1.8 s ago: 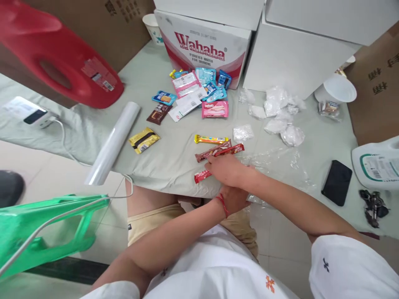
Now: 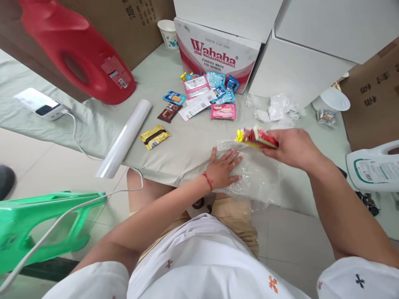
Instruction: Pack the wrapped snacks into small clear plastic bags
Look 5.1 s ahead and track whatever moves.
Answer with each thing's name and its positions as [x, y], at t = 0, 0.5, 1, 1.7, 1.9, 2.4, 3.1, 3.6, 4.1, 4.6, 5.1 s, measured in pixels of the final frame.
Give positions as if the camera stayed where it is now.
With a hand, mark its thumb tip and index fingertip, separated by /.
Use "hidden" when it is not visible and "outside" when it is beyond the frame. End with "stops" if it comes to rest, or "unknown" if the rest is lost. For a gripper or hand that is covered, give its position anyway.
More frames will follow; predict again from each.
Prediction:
bunch of red, brown and yellow snack bars: [256, 138] [245, 164] [249, 160] [251, 165] [249, 166] [258, 171] [257, 171] [253, 167] [255, 166] [250, 167] [244, 165]
clear plastic wrap sheet: [249, 173] [243, 170] [244, 167] [254, 172] [255, 175] [262, 177] [258, 180] [258, 178] [255, 177] [246, 171] [237, 167]
left hand: [241, 176]/[243, 159] [218, 156]/[225, 146] [231, 141]/[227, 137] [240, 185]/[242, 174] [243, 176]/[239, 173] [261, 184]/[260, 174] [256, 179]/[251, 174] [253, 177]/[249, 170] [253, 173]/[251, 178] [245, 164]/[252, 170] [222, 167]/[230, 149]
right hand: [263, 149]/[266, 145] [256, 171]/[252, 154] [259, 145]/[251, 136] [283, 180]/[273, 173] [271, 184]/[261, 182] [271, 190]/[271, 193] [277, 191]/[266, 188] [287, 204]/[284, 204] [270, 196]/[264, 196] [263, 164]/[260, 167] [260, 160]/[259, 166]

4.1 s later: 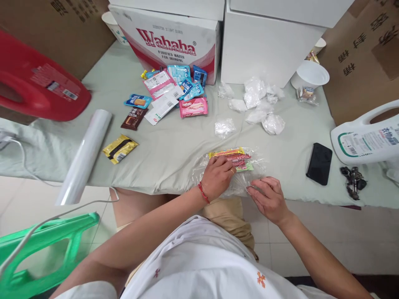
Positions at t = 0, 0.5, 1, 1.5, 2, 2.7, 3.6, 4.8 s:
bunch of red, brown and yellow snack bars: [236, 160] [229, 163] [225, 162] [225, 161] [225, 161] [233, 160] [226, 158] [227, 158]
clear plastic wrap sheet: [236, 173] [224, 168] [217, 165] [218, 165] [207, 167] [232, 161] [224, 162] [226, 161]
left hand: [232, 169]/[232, 174] [220, 162]/[230, 167] [195, 170]/[200, 149] [169, 161]/[176, 158] [173, 180]/[171, 170] [226, 168]/[230, 156] [226, 167]/[231, 155] [223, 159]/[219, 158]
right hand: [253, 190]/[246, 191] [242, 157]/[241, 161] [239, 154]/[240, 160] [238, 153]/[239, 159] [238, 152]/[239, 158] [252, 139]/[251, 139] [232, 154]/[231, 156] [219, 173]/[220, 154]

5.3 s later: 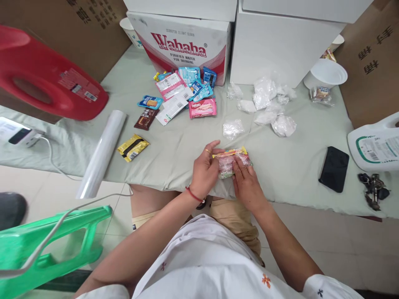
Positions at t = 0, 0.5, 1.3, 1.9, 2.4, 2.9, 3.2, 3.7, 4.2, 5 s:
bunch of red, brown and yellow snack bars: [230, 161] [237, 159] [232, 160] [230, 159] [225, 162] [251, 159] [328, 127] [335, 96] [319, 82] [319, 87]
clear plastic wrap sheet: [230, 163] [236, 161] [232, 162] [230, 161] [225, 162] [251, 159] [328, 127] [335, 96] [319, 82] [319, 87]
left hand: [219, 160]/[224, 147] [231, 166]/[235, 150] [229, 178]/[236, 158] [224, 170]/[232, 162] [230, 165]/[225, 153] [223, 159]/[229, 158] [194, 168]/[195, 166] [197, 170]/[201, 167] [197, 172]/[202, 167] [203, 175]/[207, 173]
right hand: [235, 177]/[231, 158] [240, 178]/[232, 166] [238, 175]/[231, 159] [234, 173]/[228, 160] [237, 160]/[230, 152] [259, 165]/[259, 158] [333, 124]/[334, 127] [335, 101]/[323, 105] [316, 84]/[311, 87] [270, 124]/[267, 125]

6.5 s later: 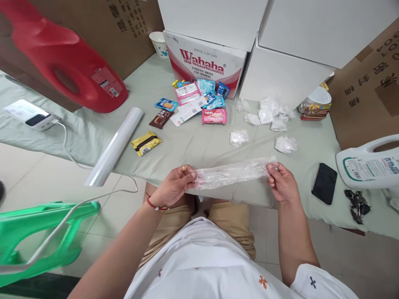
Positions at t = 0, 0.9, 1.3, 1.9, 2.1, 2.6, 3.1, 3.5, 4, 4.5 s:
clear plastic wrap sheet: [232, 174] [233, 168] [228, 169] [211, 175] [207, 173] [204, 164] [209, 170] [203, 174] [201, 169] [221, 173]
left hand: [199, 175]/[193, 177] [239, 169]/[238, 172] [225, 160]/[219, 164] [197, 153]/[191, 159] [188, 154]/[181, 158] [203, 169]/[197, 183] [203, 172]/[195, 181] [180, 171]/[176, 176] [176, 158]/[182, 161] [203, 166]/[202, 150]
right hand: [267, 166]/[269, 167] [266, 160]/[262, 160] [242, 166]/[244, 165] [218, 164]/[223, 163] [224, 163]/[229, 162] [222, 162]/[225, 162] [218, 165]/[221, 172] [240, 161]/[242, 164] [229, 161]/[233, 166] [255, 173]/[256, 179]

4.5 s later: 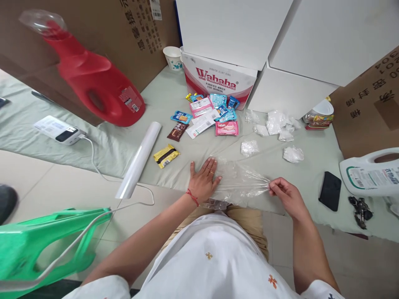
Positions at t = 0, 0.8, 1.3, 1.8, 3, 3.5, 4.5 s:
clear plastic wrap sheet: [237, 183] [232, 177] [231, 178] [231, 175] [229, 176] [227, 177] [228, 181]
pink Nabati wafer packet: [227, 128] [227, 128] [227, 128] [227, 128] [237, 153] [229, 178] [229, 178]
yellow snack packet with dark stripe: [166, 156] [166, 156] [166, 156] [166, 156] [166, 156] [166, 156] [209, 150]
left hand: [220, 176]/[218, 161] [213, 170]/[210, 155] [212, 169]/[209, 154] [213, 168]/[210, 153] [211, 167]/[211, 153] [209, 166]/[211, 153] [209, 167]/[210, 158]
right hand: [270, 184]/[270, 189] [269, 158]/[269, 158] [258, 184]/[261, 182] [235, 204]/[232, 206] [234, 165]/[235, 145] [225, 138]/[225, 131] [206, 159]/[205, 145]

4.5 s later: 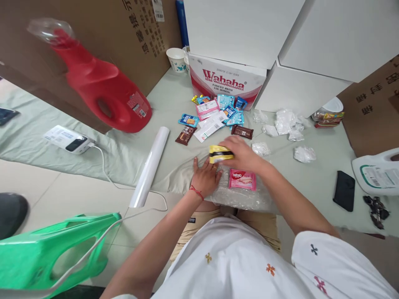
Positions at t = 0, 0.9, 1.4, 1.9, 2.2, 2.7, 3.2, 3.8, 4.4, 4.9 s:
clear plastic wrap sheet: [240, 184] [243, 181] [242, 178] [243, 182] [242, 181] [242, 179] [243, 180] [242, 172] [245, 170] [245, 170]
pink and white wafer packet: [208, 109] [208, 109] [203, 104] [242, 177] [241, 178] [239, 175] [243, 175] [243, 175] [248, 174] [247, 175]
yellow snack packet with dark stripe: [220, 154] [240, 135] stops
left hand: [221, 171]/[220, 161] [224, 173]/[221, 157] [224, 172]/[220, 156] [222, 172]/[220, 156] [218, 167]/[216, 153] [229, 204]/[231, 196] [213, 202]/[219, 203] [216, 164]/[214, 162] [242, 181]/[251, 175] [243, 181]/[250, 176]
right hand: [219, 164]/[217, 149] [236, 136]/[239, 123] [210, 106]/[210, 102] [246, 177]/[241, 174] [246, 169]/[243, 164] [246, 187]/[241, 172] [271, 209]/[264, 207] [266, 172]/[264, 175] [275, 159]/[270, 161] [242, 152]/[241, 153]

